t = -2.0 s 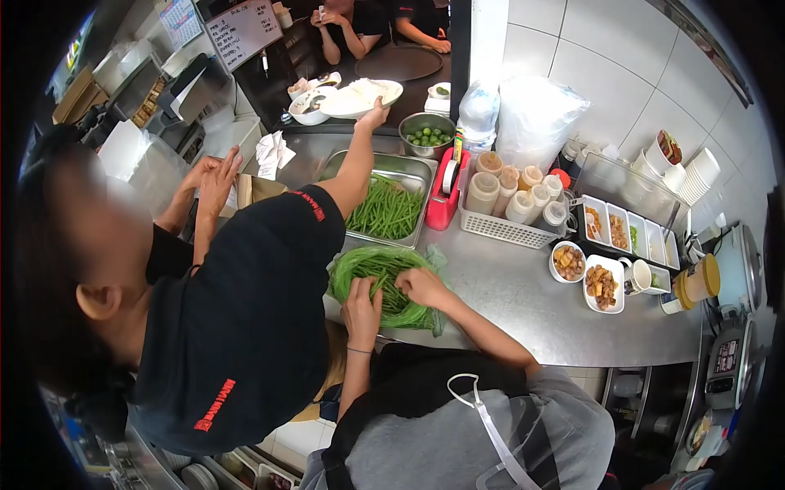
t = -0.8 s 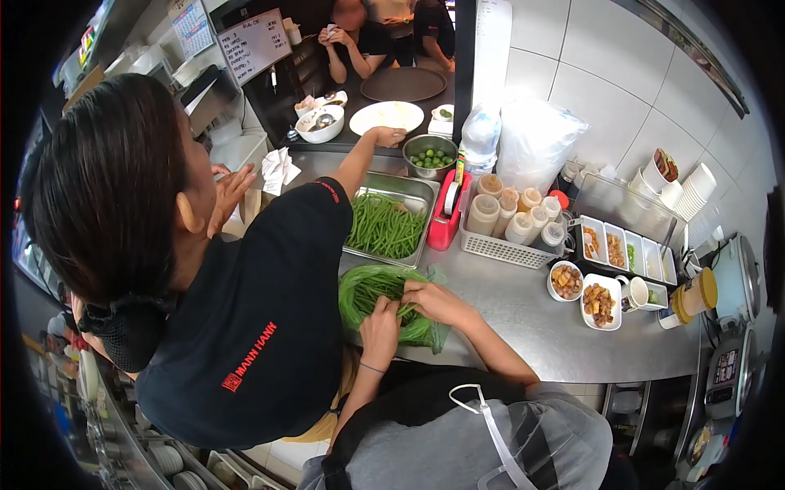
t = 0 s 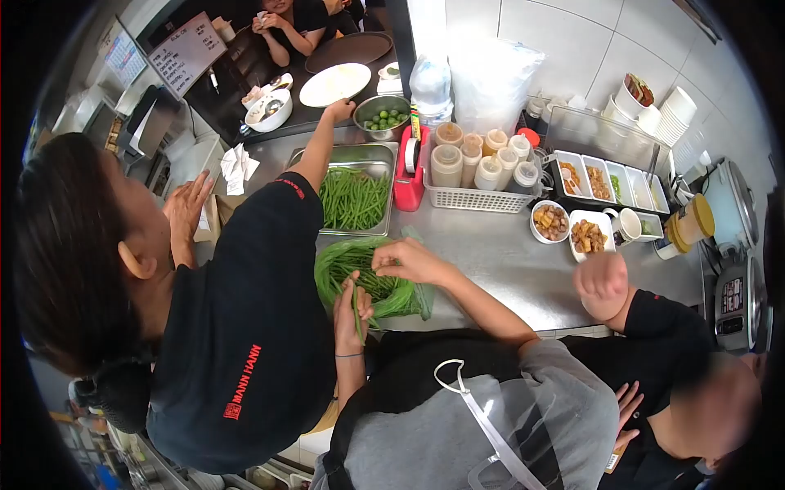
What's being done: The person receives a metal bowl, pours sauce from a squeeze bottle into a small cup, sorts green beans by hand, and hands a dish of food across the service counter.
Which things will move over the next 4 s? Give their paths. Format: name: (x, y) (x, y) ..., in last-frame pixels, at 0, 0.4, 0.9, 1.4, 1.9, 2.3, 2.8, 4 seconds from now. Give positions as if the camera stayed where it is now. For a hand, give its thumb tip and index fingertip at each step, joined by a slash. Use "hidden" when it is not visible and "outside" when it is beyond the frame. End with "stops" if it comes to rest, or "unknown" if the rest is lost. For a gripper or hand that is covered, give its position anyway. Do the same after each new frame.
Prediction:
bunch of green beans: (357, 309) (363, 305) (361, 279) (344, 286) (346, 291) (363, 304) (352, 284) (228, 339)
left hand: (347, 277)/(356, 271) (381, 303)/(379, 295) (371, 274)/(366, 269) (347, 276)/(344, 271) (335, 274)/(339, 269) (340, 274)/(350, 274) (357, 280)/(349, 272) (245, 325)/(255, 316)
right hand: (378, 273)/(378, 266) (387, 278)/(385, 272) (376, 259)/(377, 258) (373, 280)/(365, 279) (376, 240)/(375, 243) (372, 287)/(363, 274) (370, 272)/(366, 267) (359, 286)/(357, 281)

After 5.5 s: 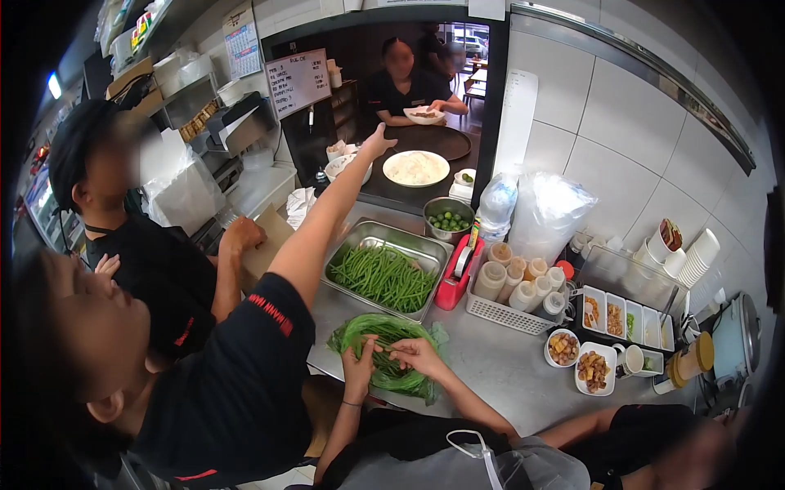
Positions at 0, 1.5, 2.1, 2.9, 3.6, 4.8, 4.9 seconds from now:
bunch of green beans: (364, 349) (386, 358) (383, 353) (350, 348) (284, 394) (254, 456) (263, 447)
left hand: (372, 338)/(377, 335) (403, 354)/(409, 355) (390, 354)/(389, 345) (348, 332)/(355, 329) (291, 388)/(297, 379) (259, 449)/(266, 445) (272, 443)/(282, 440)
right hand: (393, 351)/(387, 346) (377, 365)/(376, 359) (390, 337)/(389, 339) (389, 346)/(385, 344) (340, 373)/(343, 376) (381, 349)/(384, 340) (383, 352)/(385, 346)

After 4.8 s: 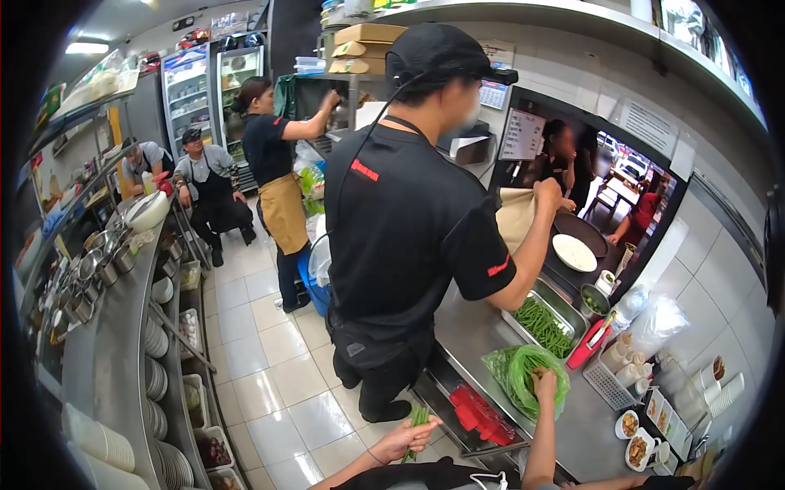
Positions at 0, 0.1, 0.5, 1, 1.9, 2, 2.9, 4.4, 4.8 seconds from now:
bunch of green beans: (417, 429) (439, 421) (528, 376) (528, 366) (534, 374) (540, 374) (539, 353) (547, 285) hidden
left hand: (432, 422)/(440, 421) (458, 419)/(465, 419) (540, 378)/(543, 375) (540, 368)/(541, 366) (533, 382)/(542, 375) (541, 381)/(549, 373) (545, 350)/(545, 348) (556, 286)/(546, 279) (607, 313)/(608, 314)
right hand: (531, 376)/(536, 370) (532, 379)/(536, 374) (535, 379)/(538, 376) (536, 380)/(540, 375) (557, 384)/(558, 382) (563, 376)/(565, 376) (546, 375)/(542, 372) (563, 359)/(561, 359) (558, 375)/(565, 369)

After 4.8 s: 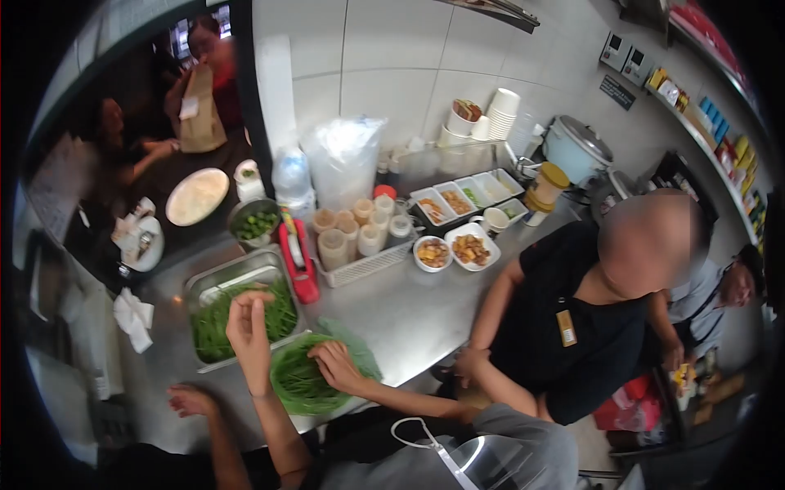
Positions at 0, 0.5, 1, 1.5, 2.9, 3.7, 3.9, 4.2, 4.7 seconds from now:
bunch of green beans: hidden hidden hidden hidden (310, 394) (298, 395) (297, 396) (297, 388) (277, 397)
left hand: (260, 299)/(263, 296) (350, 387)/(357, 372) (199, 378)/(208, 342) (272, 435)/(247, 411) (316, 389)/(310, 390) (295, 388)/(296, 391) (279, 383)/(289, 386) (276, 380)/(285, 383) (259, 386)/(270, 388)
right hand: (317, 360)/(313, 350) (375, 323)/(376, 315) (375, 321)/(375, 316) (338, 337)/(334, 332) (321, 382)/(318, 378) (310, 392)/(300, 391) (315, 383)/(309, 383) (320, 377)/(315, 378) (310, 378)/(311, 383)

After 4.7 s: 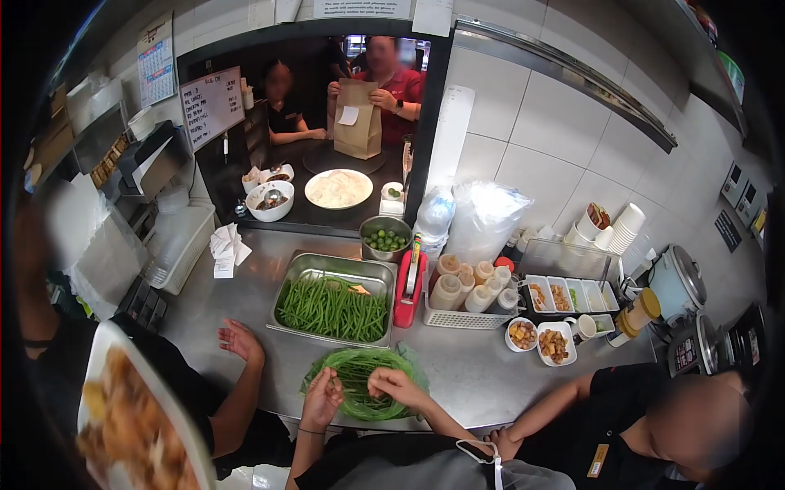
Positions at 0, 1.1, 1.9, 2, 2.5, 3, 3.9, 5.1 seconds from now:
bunch of green beans: (334, 382) (360, 383) (366, 380) (369, 378) (348, 381) (340, 377) (345, 379) (353, 382)
left hand: (324, 366)/(333, 372) (363, 381)/(361, 376) (370, 374)/(371, 375) (370, 376)/(369, 376) (350, 372)/(352, 375) (334, 365)/(343, 364) (353, 371)/(356, 367) (362, 374)/(357, 369)
right hand: (374, 383)/(371, 387) (371, 382)/(370, 376) (373, 354)/(369, 355) (377, 353)/(372, 354) (367, 381)/(359, 379) (375, 363)/(376, 363) (368, 387)/(365, 380) (376, 368)/(372, 369)

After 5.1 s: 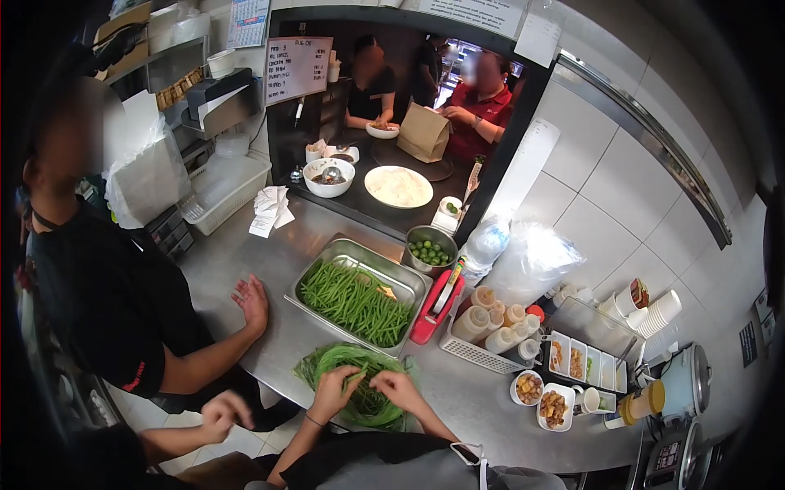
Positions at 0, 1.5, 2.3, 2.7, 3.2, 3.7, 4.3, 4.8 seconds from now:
bunch of green beans: (350, 381) (361, 386) (330, 392) (350, 388) (361, 391) (340, 380) (344, 376) (335, 385)
left hand: (362, 377)/(358, 370) (368, 389)/(365, 382) (331, 361)/(336, 378) (363, 389)/(360, 387) (367, 393)/(361, 386) (347, 374)/(347, 376) (344, 364)/(353, 365) (337, 360)/(342, 368)
right hand: (378, 375)/(373, 374) (378, 373)/(379, 373) (363, 398)/(364, 384) (367, 395)/(369, 389) (383, 383)/(384, 381) (360, 390)/(355, 379) (371, 388)/(372, 387) (362, 400)/(363, 386)

